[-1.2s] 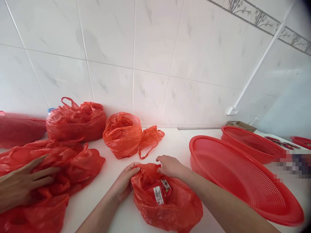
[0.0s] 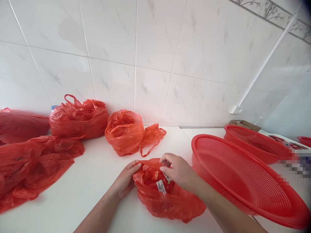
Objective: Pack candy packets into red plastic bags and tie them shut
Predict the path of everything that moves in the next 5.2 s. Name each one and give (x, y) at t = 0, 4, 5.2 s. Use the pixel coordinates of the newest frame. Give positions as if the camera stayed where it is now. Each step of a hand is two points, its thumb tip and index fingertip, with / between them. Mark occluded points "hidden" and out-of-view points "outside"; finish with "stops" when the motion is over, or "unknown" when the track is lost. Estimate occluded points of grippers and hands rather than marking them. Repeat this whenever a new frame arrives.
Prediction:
red plastic bag: (168, 194) (163, 180) (166, 168)
left hand: (143, 164)/(144, 166) (109, 163)/(124, 141) (135, 166)/(139, 165)
right hand: (166, 167)/(164, 167) (203, 132)/(197, 135) (202, 122)/(191, 127)

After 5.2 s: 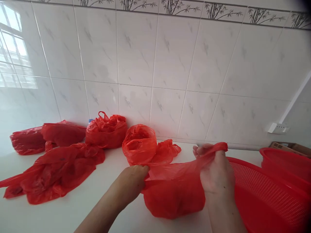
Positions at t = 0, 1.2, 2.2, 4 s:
red plastic bag: (175, 191) (162, 206) (163, 206) (78, 179)
left hand: (144, 182)/(148, 182) (166, 186)/(171, 171) (159, 178)/(163, 181) (79, 168)/(81, 160)
right hand: (217, 143)/(205, 147) (164, 175)/(169, 178) (172, 171)/(162, 164) (171, 164)/(177, 155)

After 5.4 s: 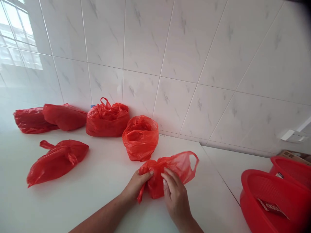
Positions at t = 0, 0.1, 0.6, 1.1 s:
red plastic bag: (165, 173) (164, 178) (169, 179) (162, 184)
left hand: (154, 170)/(157, 173) (156, 173)/(160, 173) (148, 164)/(145, 169) (177, 217)/(181, 216)
right hand: (166, 182)/(161, 174) (168, 179)/(164, 170) (178, 188)/(176, 183) (174, 198)/(169, 196)

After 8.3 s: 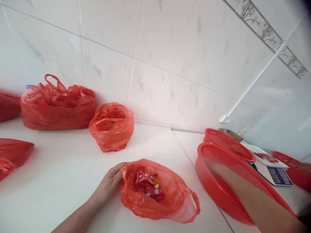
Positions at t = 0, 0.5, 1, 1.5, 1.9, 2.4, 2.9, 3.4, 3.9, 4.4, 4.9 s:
red plastic bag: (158, 193) (158, 193) (159, 194) (151, 200) (157, 195) (159, 192) (154, 182) (160, 175) (139, 191) (157, 182) (154, 181)
dark red candy packet with white lettering: hidden hidden (208, 149) (150, 183) (151, 189) (151, 189) hidden hidden hidden hidden hidden
left hand: (132, 167)/(137, 171) (133, 170)/(136, 175) (130, 167)/(135, 174) (129, 170)/(135, 174) (126, 170)/(132, 170) (129, 162)/(129, 164) (124, 132)/(126, 135) (140, 134)/(132, 139) (144, 148)/(145, 149) (152, 164)/(165, 159) (145, 152)/(146, 158)

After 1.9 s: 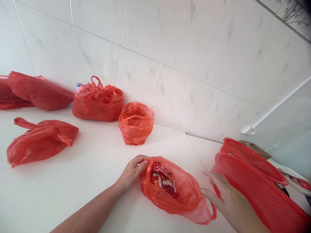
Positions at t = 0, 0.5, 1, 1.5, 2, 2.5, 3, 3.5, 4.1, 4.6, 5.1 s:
red plastic bag: (175, 190) (177, 187) (175, 175) (184, 169) (164, 179) (180, 175) (176, 174) (172, 175) (174, 175) (176, 175) (177, 175)
left hand: (149, 161)/(153, 162) (152, 155)/(152, 157) (154, 127)/(154, 130) (169, 131)/(162, 134) (171, 143)/(173, 144) (178, 158)/(190, 156) (170, 148)/(171, 153) (169, 149)/(169, 155) (171, 160)/(172, 168) (180, 194)/(181, 206) (173, 189)/(182, 170)
right hand: (205, 188)/(205, 175) (209, 188)/(205, 188) (216, 135)/(211, 139) (220, 133)/(206, 130) (165, 172)/(162, 146) (188, 136)/(180, 148) (199, 139)/(177, 143) (177, 151)/(174, 152) (179, 144)/(174, 142) (174, 155)/(173, 153) (176, 149)/(174, 150)

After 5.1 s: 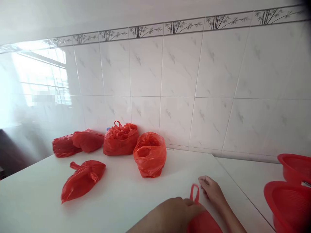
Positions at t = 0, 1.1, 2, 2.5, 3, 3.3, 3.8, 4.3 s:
red plastic bag: (202, 220) (96, 186) stops
red plastic bag: hidden hidden hidden (140, 141) (192, 185) (191, 187) (186, 172) (190, 184)
left hand: outside/(206, 212) (150, 166)/(151, 152) (142, 149)/(141, 145) (139, 138)/(138, 137) (183, 203)/(190, 203) (184, 214)/(194, 214) (159, 176)/(160, 164) (162, 188)/(172, 186)
right hand: (199, 180)/(198, 181) (199, 180)/(199, 181) (200, 179)/(199, 179) (200, 178)/(199, 180) (207, 175)/(199, 177) (198, 184)/(196, 179) (213, 179)/(214, 180) (211, 175)/(206, 177)

